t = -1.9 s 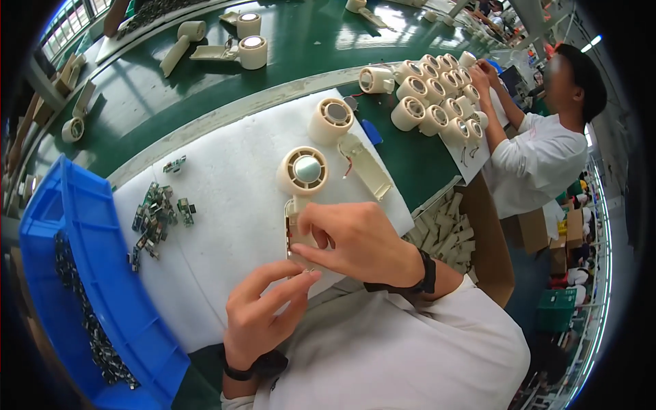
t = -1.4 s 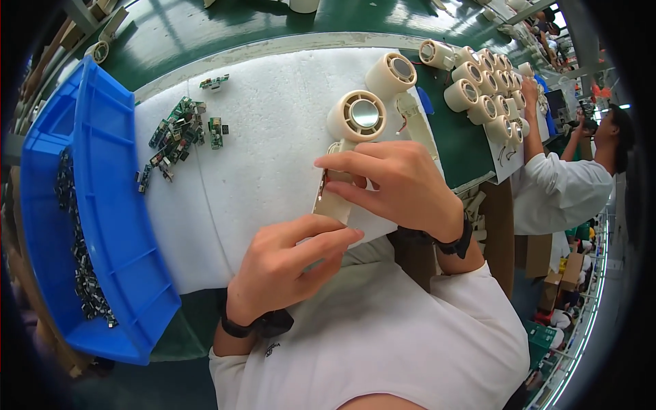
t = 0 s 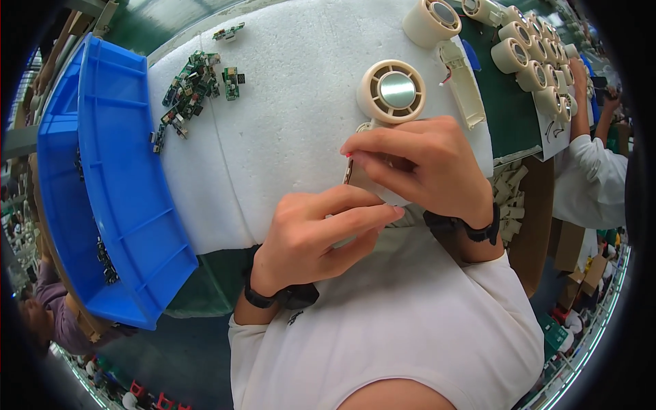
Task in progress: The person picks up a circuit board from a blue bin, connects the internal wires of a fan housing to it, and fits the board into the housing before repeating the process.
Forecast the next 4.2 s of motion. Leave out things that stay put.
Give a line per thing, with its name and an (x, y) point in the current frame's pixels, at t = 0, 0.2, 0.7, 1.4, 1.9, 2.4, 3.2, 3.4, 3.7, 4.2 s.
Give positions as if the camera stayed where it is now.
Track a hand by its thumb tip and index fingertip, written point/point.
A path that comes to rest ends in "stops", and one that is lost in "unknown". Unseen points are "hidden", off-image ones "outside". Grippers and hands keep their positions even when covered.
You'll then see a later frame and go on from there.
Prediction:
cream handheld fan housing: (385, 121) (385, 121) (381, 131) (379, 141) (378, 142) (376, 160) (378, 160) (379, 163) (376, 153) (371, 145)
small green circuit board: hidden hidden (337, 167) (339, 172) (347, 173) (357, 188) (357, 186) (362, 190) (360, 180) (347, 174)
left hand: (360, 224)/(392, 214) (362, 227)/(390, 216) (330, 174)/(332, 146) (333, 180)/(334, 148) (331, 186)/(342, 160) (340, 199)/(356, 173) (341, 200)/(355, 173) (344, 204)/(360, 174) (341, 194)/(356, 168) (335, 190)/(343, 156)
right hand: (367, 157)/(354, 149) (363, 157)/(354, 148) (369, 164)/(364, 156) (370, 175)/(369, 166) (368, 177)/(370, 167) (368, 196)/(369, 179) (372, 190)/(371, 176) (372, 193)/(372, 179) (370, 186)/(368, 169) (376, 206)/(369, 200)

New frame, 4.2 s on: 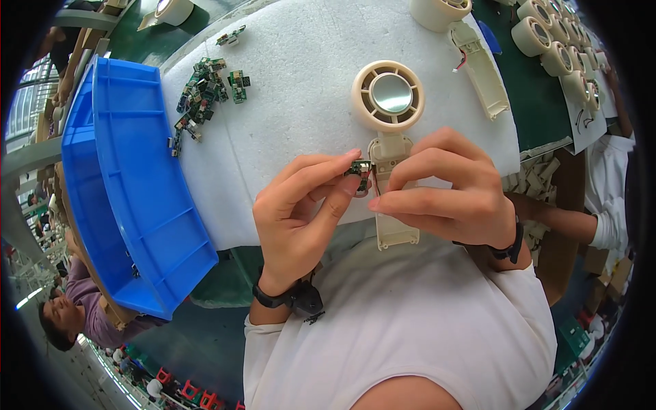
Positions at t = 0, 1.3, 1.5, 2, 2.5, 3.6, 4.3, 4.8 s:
cream handheld fan housing: (391, 138) (400, 142) (399, 142) (391, 135) (377, 133) (134, 24) stops
small green circuit board: (360, 171) (376, 174) (374, 175) (366, 174) (358, 167) hidden hidden hidden
cream handheld fan housing: hidden hidden hidden hidden hidden (131, 25) (136, 23) (341, 89)
left hand: (348, 188)/(353, 153) (356, 185)/(368, 161) (355, 186)/(370, 162) (348, 189)/(359, 170) (344, 186)/(347, 156) (243, 148)/(230, 128) (259, 138)/(248, 126) (238, 151)/(230, 127)
right hand: (391, 204)/(381, 199) (401, 173)/(396, 159) (400, 175)/(394, 162) (382, 186)/(384, 171) (378, 183)/(382, 168) (165, 12)/outside (144, 30)/(140, 15) (439, 125)/(395, 88)

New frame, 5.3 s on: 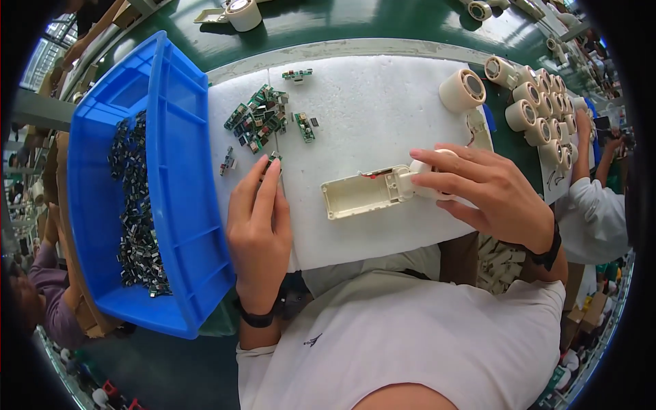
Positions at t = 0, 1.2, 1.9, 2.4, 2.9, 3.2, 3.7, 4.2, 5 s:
cream handheld fan housing: (398, 184) (423, 189) (420, 192) (423, 197) (423, 196) (422, 196) (425, 198) (421, 197) (417, 180)
small green circuit board: (273, 161) (364, 201) (351, 176) (385, 212) (383, 214) (378, 213) (384, 215) (393, 213) (400, 183)
left hand: (270, 191)/(275, 164) (360, 216)/(363, 189) (347, 182)/(352, 153) (374, 227)/(388, 198) (379, 229)/(387, 198) (384, 225)/(386, 200) (378, 227)/(393, 195) (376, 225)/(392, 197) (380, 203)/(396, 177)
right hand: (445, 205)/(422, 175) (403, 204)/(404, 194) (396, 210)/(395, 202) (404, 221)/(405, 212) (402, 220)/(404, 215) (399, 221)/(400, 213) (408, 223)/(407, 215) (408, 222)/(410, 216) (397, 196)/(400, 188)

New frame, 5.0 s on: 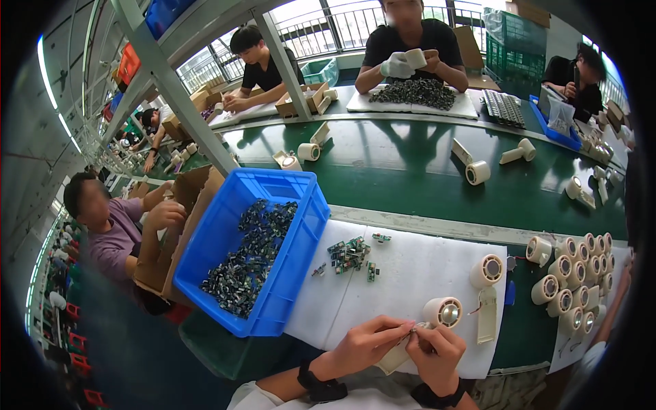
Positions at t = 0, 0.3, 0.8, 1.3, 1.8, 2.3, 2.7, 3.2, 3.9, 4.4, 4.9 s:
right hand: (412, 336)/(416, 330) (414, 337)/(418, 335) (413, 336)/(418, 330) (421, 338)/(424, 321) (407, 352)/(404, 344) (417, 339)/(422, 332) (408, 348)/(410, 339) (423, 336)/(424, 328) (425, 340)/(433, 336) (424, 339)/(434, 339) (415, 342)/(432, 340)

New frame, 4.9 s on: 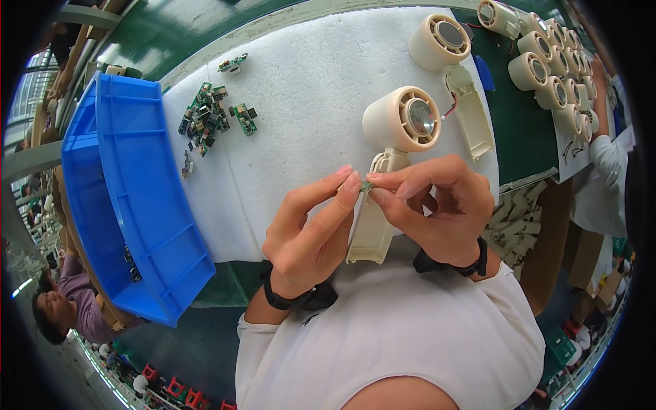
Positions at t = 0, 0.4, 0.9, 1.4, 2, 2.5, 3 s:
cream handheld fan housing: (390, 159) (386, 159) (378, 162) stops
left hand: (346, 195)/(357, 175) (339, 202)/(347, 185) (339, 198)/(345, 177) (340, 194)/(342, 174) (341, 193)/(344, 174) (341, 195)/(347, 178) (341, 200)/(349, 183)
right hand: (376, 196)/(403, 188) (361, 203)/(395, 186) (355, 196)/(380, 159) (372, 192)/(377, 175) (376, 193)/(374, 183) (375, 187)/(372, 177) (374, 191)/(378, 177)

